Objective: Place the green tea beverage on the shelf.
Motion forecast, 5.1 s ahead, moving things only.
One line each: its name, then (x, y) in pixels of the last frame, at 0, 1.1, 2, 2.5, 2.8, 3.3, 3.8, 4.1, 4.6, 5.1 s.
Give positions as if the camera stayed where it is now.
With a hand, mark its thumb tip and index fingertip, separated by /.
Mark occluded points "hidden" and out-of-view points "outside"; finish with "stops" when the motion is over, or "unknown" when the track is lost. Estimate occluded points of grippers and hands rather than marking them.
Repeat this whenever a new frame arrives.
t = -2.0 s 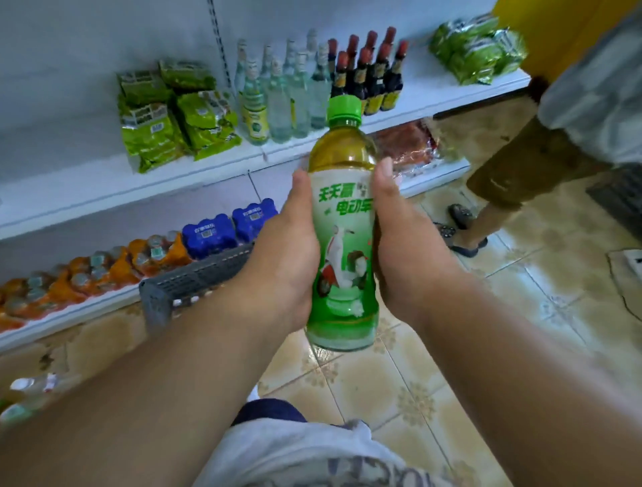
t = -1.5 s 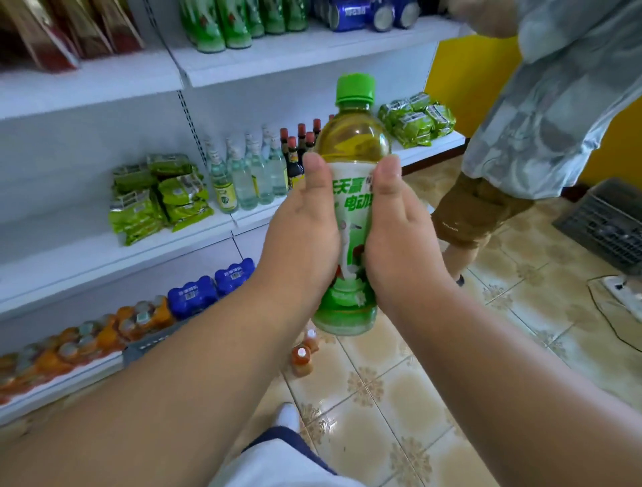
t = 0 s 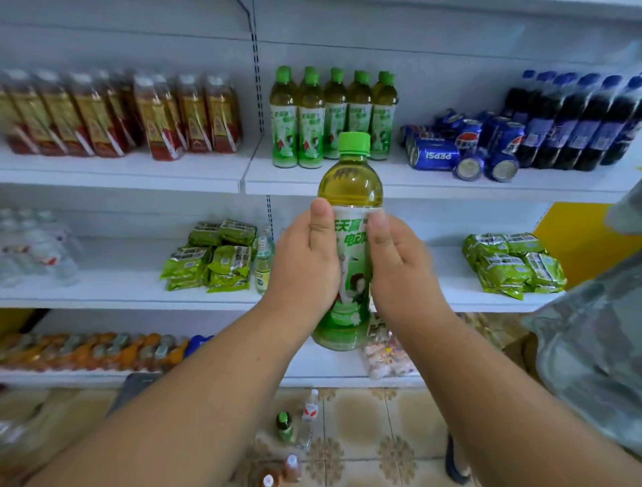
green tea bottle with green cap: (348, 246) (345, 135) (339, 127) stops
left hand: (316, 194)/(343, 225) (333, 126)/(335, 116) (340, 149)/(335, 148) (335, 145)/(332, 143) (336, 144)/(331, 143) (336, 145)/(332, 144) (328, 151)/(332, 144) (316, 159)/(322, 152) (251, 222)/(256, 211) (165, 344)/(183, 311)
right hand: (371, 213)/(344, 236) (350, 129)/(348, 120) (341, 124)/(346, 121) (338, 127)/(345, 119) (339, 127)/(346, 118) (340, 127)/(347, 116) (348, 131)/(350, 122) (340, 148)/(338, 141) (272, 210)/(273, 199) (202, 324)/(187, 310)

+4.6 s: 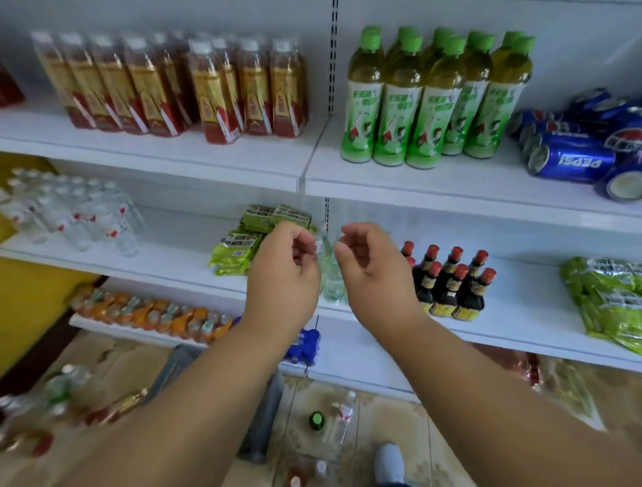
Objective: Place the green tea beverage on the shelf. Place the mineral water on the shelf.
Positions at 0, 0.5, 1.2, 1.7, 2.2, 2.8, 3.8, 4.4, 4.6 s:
left hand: (307, 256)/(316, 245) (180, 426)/(203, 397) outside outside (2, 339)/(4, 327) (129, 374)/(131, 365) (217, 412)/(220, 413) (230, 397)/(236, 411) (227, 395)/(235, 411)
right hand: (337, 245)/(340, 232) (229, 403)/(211, 389) (22, 452)/outside (17, 396)/outside (21, 332)/(11, 324) (138, 374)/(141, 370) (235, 421)/(241, 423) (258, 401)/(249, 415) (247, 395)/(234, 408)

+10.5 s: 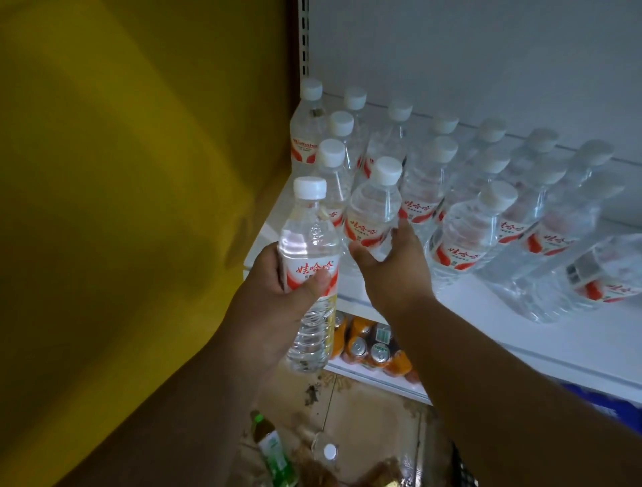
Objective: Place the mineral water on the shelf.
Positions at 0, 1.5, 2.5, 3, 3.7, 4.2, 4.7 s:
clear water bottle with red and white label: (309, 276) (276, 175) (292, 175) (292, 173) (292, 163) stops
left hand: (334, 274)/(316, 242) (292, 177)/(277, 163) (280, 178)/(282, 168) (276, 181)/(280, 167) (308, 225)/(314, 213) (411, 278)/(422, 272) (408, 237)/(407, 231)
right hand: (353, 242)/(382, 220) (259, 127)/(273, 106) (282, 123)/(291, 104) (279, 122)/(294, 107) (324, 111)/(321, 109) (437, 147)/(434, 151) (431, 154)/(452, 133)

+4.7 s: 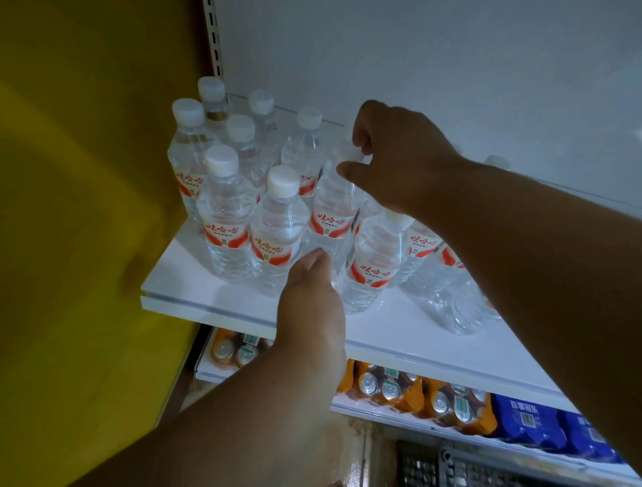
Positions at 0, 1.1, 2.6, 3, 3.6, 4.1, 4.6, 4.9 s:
clear water bottle with red and white label: (275, 237) (275, 237) hidden (288, 201) stops
left hand: (320, 254)/(322, 247) (319, 222)/(319, 221) unknown
right hand: (338, 165)/(357, 143) (337, 164)/(341, 139) unknown

